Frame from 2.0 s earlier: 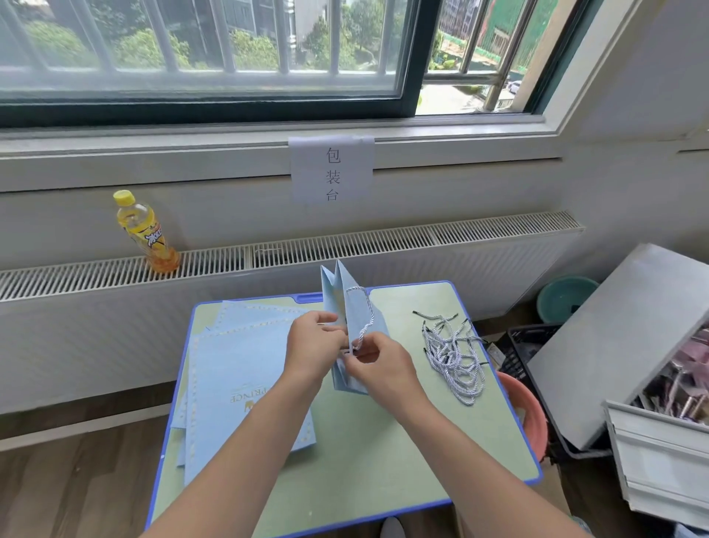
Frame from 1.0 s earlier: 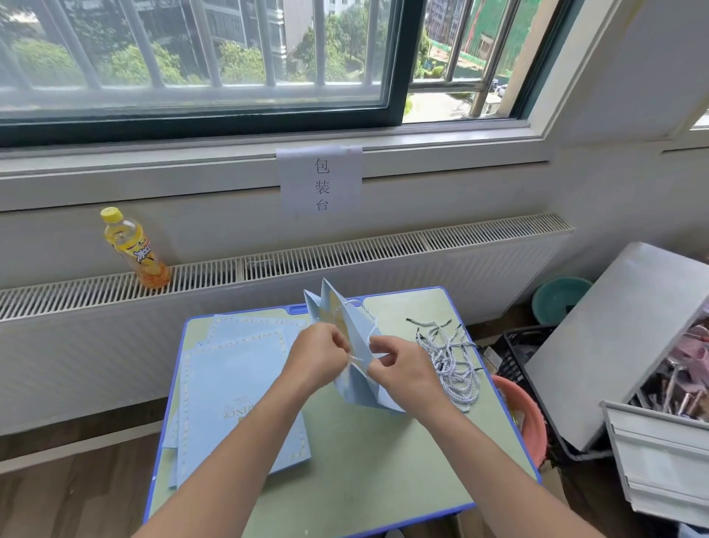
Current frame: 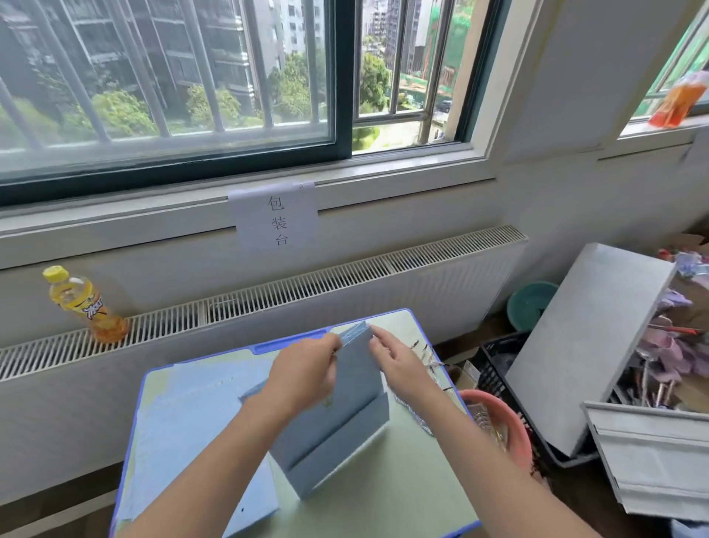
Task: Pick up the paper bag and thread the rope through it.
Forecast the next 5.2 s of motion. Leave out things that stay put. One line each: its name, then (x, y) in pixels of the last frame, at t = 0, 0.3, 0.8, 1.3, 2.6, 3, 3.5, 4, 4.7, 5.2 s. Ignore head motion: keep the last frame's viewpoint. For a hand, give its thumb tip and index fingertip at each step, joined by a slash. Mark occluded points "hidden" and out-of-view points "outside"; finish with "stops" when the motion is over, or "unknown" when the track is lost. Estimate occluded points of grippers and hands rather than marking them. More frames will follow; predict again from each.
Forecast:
light blue paper bag: (329, 410) (330, 422) (338, 437) (339, 424) (316, 432) (327, 425) (338, 426) (317, 413) stops
white braided rope: hidden hidden (393, 359) (387, 371) (305, 374) (319, 368) (328, 367) (310, 391) (322, 377) (318, 359)
left hand: (331, 348)/(334, 347) (314, 361)/(325, 367) (304, 386)/(318, 385) (308, 382)/(322, 376) (287, 377)/(301, 376) (289, 379)/(299, 379) (323, 382)/(326, 403) (281, 390)/(278, 366) (277, 396)/(295, 391) (300, 396)/(303, 401)
right hand: (371, 339)/(356, 330) (373, 359)/(363, 343) (388, 353)/(387, 351) (376, 352)/(373, 355) (299, 381)/(303, 367) (336, 368)/(334, 373) (327, 369)/(319, 358) (338, 418)/(331, 420) (327, 403)/(329, 408) (314, 363)/(316, 369)

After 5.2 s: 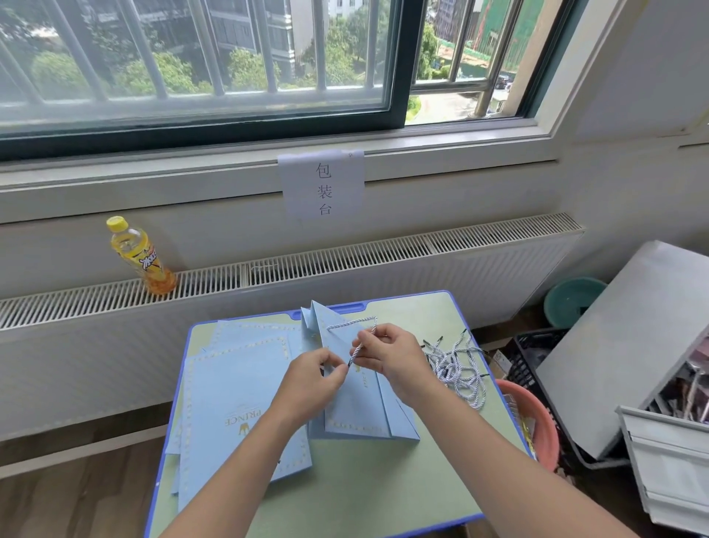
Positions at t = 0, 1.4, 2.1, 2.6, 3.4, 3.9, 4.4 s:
light blue paper bag: (357, 379) (353, 365) (348, 353) (352, 353) (355, 344) (353, 356) (352, 351)
white braided rope: (363, 329) (375, 341) (371, 339) (380, 341) (363, 358) (357, 342) hidden
left hand: (344, 364)/(346, 369) (340, 376)/(346, 331) (355, 366)/(334, 313) (370, 364)/(353, 315) (342, 346)/(348, 353) (346, 348)/(342, 350) (352, 355)/(357, 347)
right hand: (360, 333)/(361, 339) (360, 376)/(359, 378) (347, 377)/(356, 380) (368, 370)/(379, 389) (387, 356)/(377, 358) (364, 374)/(363, 360) (362, 325)/(358, 330)

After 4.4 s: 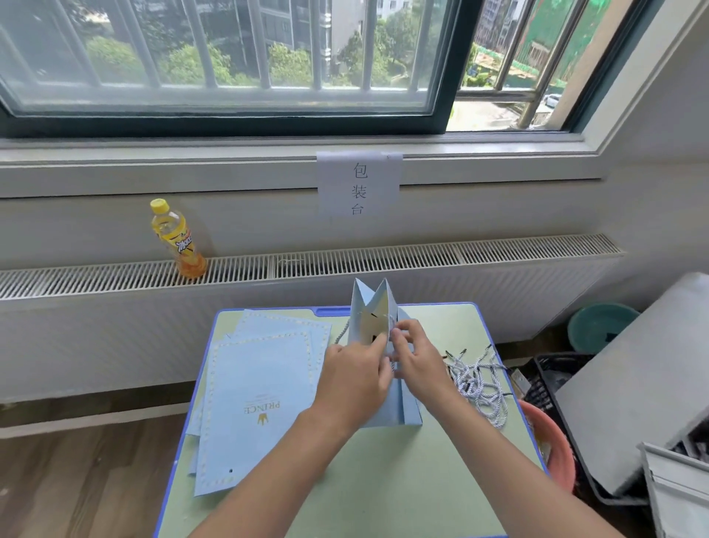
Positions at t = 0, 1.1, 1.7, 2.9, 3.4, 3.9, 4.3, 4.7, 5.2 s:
light blue paper bag: (380, 355) (372, 375) (375, 367) (424, 350) (425, 348) (425, 348) (409, 353) (396, 357) (393, 391)
white braided rope: (341, 333) hidden hidden (370, 350) (373, 372) (407, 375) (399, 361) (393, 364) (389, 382)
white braided rope: hidden (379, 330) (392, 321) hidden hidden hidden hidden hidden hidden
left hand: (381, 359)/(385, 352) (354, 346)/(372, 331) (357, 345)/(378, 327) (379, 358)/(392, 356) (375, 327)/(383, 336) (398, 337)/(404, 330) (397, 321)/(390, 318) (367, 316)/(365, 313) (343, 366)/(338, 358)
right hand: (391, 329)/(387, 334) (356, 386)/(361, 387) (367, 348)/(375, 353) (446, 341)/(433, 322) (452, 343)/(437, 324) (446, 340)/(430, 323) (437, 343)/(428, 332) (441, 331)/(444, 322) (437, 360)/(442, 352)

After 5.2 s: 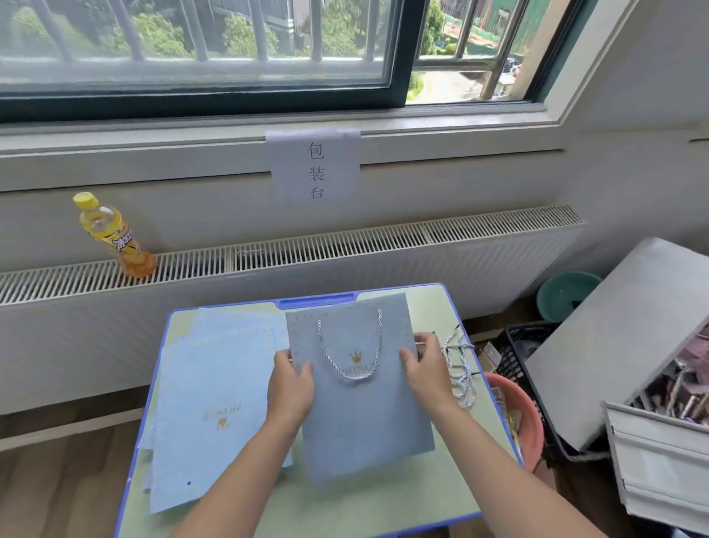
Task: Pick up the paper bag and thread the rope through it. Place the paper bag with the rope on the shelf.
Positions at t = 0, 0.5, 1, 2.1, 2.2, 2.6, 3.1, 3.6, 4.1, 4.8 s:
light blue paper bag: (359, 385) (352, 413) (354, 410) (350, 381) (306, 386) outside outside hidden hidden hidden
white braided rope: (354, 376) (349, 399) (348, 389) (340, 367) (293, 374) outside outside hidden hidden hidden
left hand: (304, 364)/(299, 355) (344, 438)/(334, 408) (346, 397)/(335, 371) (327, 402)/(298, 380) (279, 412)/(244, 386) outside outside unknown
right hand: (402, 350)/(407, 341) (382, 406)/(378, 384) (371, 378)/(364, 357) (383, 367)/(403, 336) (341, 370)/(363, 329) (19, 469)/(44, 388) outside unknown

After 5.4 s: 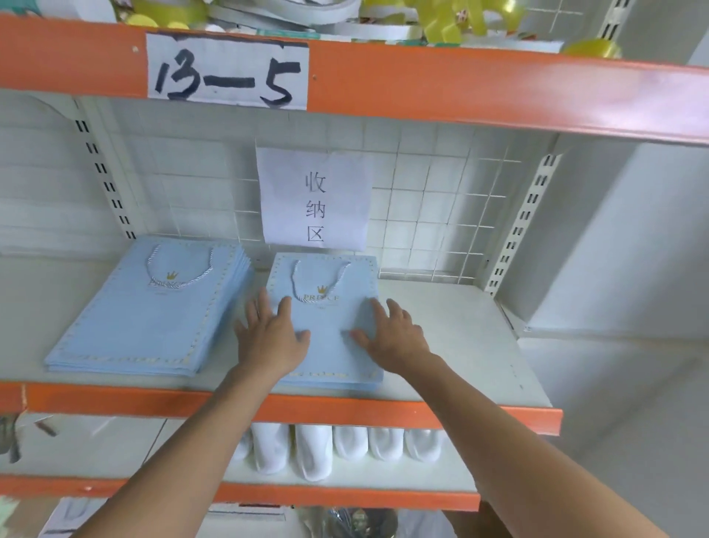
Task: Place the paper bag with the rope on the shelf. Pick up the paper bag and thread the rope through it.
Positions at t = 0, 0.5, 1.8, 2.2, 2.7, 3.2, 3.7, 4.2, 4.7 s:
left hand: (305, 325)/(285, 294) outside/(527, 471) unknown
right hand: (352, 328)/(373, 299) outside/(629, 519) unknown

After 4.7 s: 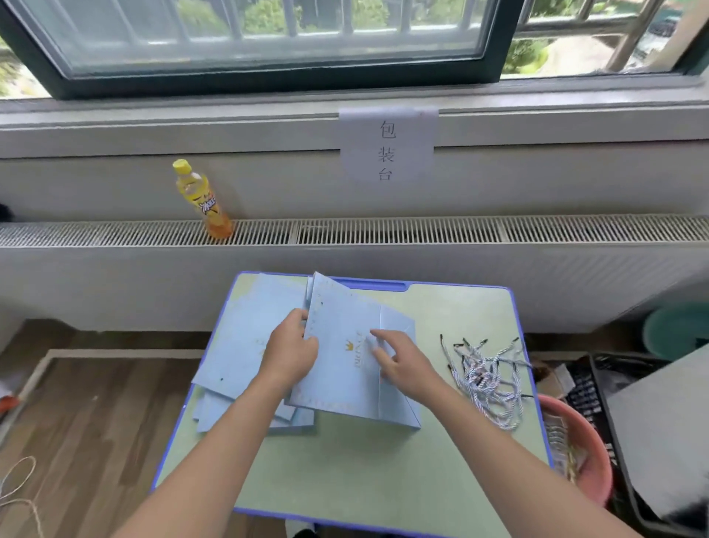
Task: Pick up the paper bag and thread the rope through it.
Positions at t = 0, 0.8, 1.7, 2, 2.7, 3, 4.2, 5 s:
light blue paper bag: (354, 355) (370, 374) (363, 365) (365, 365) (367, 367) (359, 369) (370, 360) (384, 359)
white braided rope: hidden hidden (443, 360) (451, 354) (419, 336) (383, 324) (369, 308) (391, 306)
left hand: (309, 338)/(316, 329) (312, 359)/(323, 348) (324, 331)/(339, 321) (325, 332)/(342, 319) (327, 332)/(345, 321) (332, 327)/(351, 309) (336, 319)/(375, 298) (367, 299)/(367, 305)
right hand: (373, 346)/(369, 330) (448, 343)/(447, 346) (430, 362)/(432, 351) (435, 343)/(440, 336) (409, 326)/(400, 318) (370, 314)/(362, 313) (365, 302)/(357, 299) (397, 321)/(385, 301)

